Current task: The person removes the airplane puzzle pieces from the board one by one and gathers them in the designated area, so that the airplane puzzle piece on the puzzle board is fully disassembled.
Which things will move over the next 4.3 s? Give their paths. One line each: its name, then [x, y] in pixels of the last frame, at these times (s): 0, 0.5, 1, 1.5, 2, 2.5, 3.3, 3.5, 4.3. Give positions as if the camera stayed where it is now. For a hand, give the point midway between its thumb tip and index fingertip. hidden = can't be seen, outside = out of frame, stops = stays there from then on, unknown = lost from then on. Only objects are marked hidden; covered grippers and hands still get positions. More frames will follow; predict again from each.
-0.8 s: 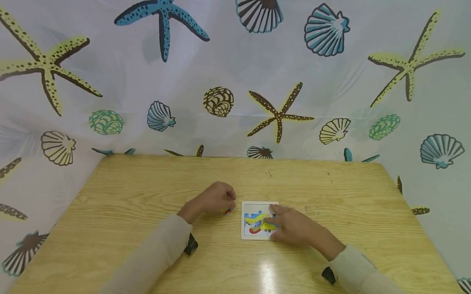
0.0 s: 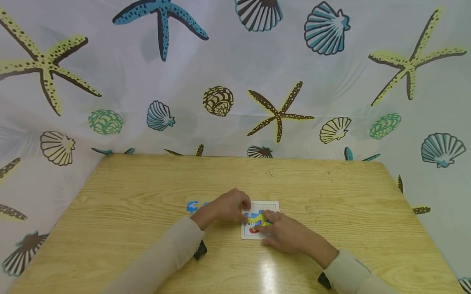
blue and yellow wingtip puzzle piece: [251, 219] [251, 218] [251, 218] [250, 218] [252, 218] [251, 219] [240, 214] [235, 213] [207, 214]
left hand: [236, 210] [236, 213] [236, 213] [236, 213] [238, 208] [239, 207] [228, 202] [225, 201] [201, 200]

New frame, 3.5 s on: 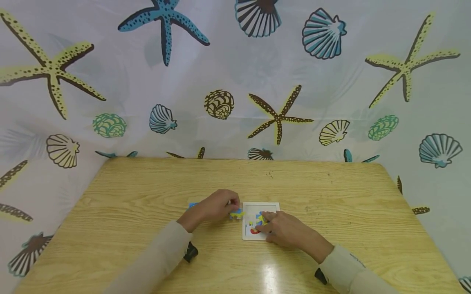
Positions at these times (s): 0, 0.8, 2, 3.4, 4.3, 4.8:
blue and yellow wingtip puzzle piece: [236, 214] [209, 215] [193, 219] stops
left hand: [226, 202] [202, 201] [187, 207] [196, 198] [222, 201] [233, 204]

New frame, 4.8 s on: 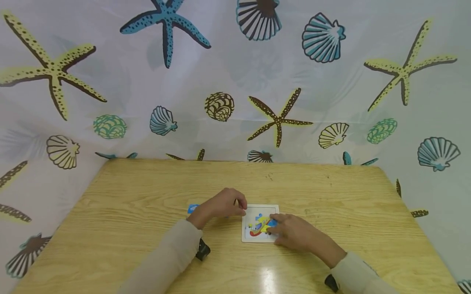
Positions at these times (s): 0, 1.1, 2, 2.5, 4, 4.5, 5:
yellow and blue fuselage puzzle piece: [261, 221] [262, 222] [262, 221] [262, 221] [256, 222] [241, 222] [228, 221]
left hand: [233, 205] [246, 214] [247, 215] [247, 215] [243, 205] [230, 205] [217, 205]

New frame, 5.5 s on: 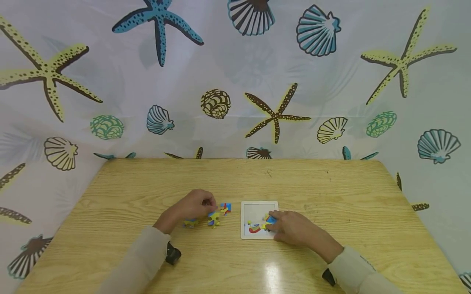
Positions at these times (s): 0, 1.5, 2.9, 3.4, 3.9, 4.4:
yellow and blue fuselage puzzle piece: [214, 218] [205, 221] stops
left hand: [205, 203] [198, 205] [211, 195] [222, 197] [234, 197] [244, 202]

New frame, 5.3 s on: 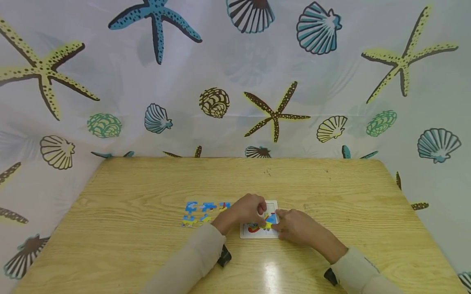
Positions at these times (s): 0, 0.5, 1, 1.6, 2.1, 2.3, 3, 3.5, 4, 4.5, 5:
mostly blue puzzle piece: [271, 218] [270, 219] [271, 218] [270, 219] [271, 218] [270, 218] [265, 216] [248, 212] [231, 214] [225, 220] [224, 222]
left hand: [251, 211] [252, 214] [252, 214] [252, 213] [253, 205] [253, 206] [246, 203] [231, 200] [217, 202] [212, 207] [211, 209]

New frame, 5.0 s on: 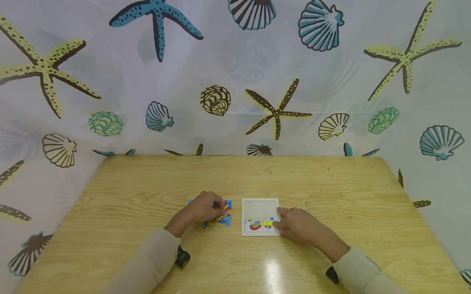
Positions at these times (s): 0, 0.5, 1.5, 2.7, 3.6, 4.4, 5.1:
left hand: [213, 207] [212, 207] [222, 202] [237, 218] [237, 218] [239, 209] [238, 209]

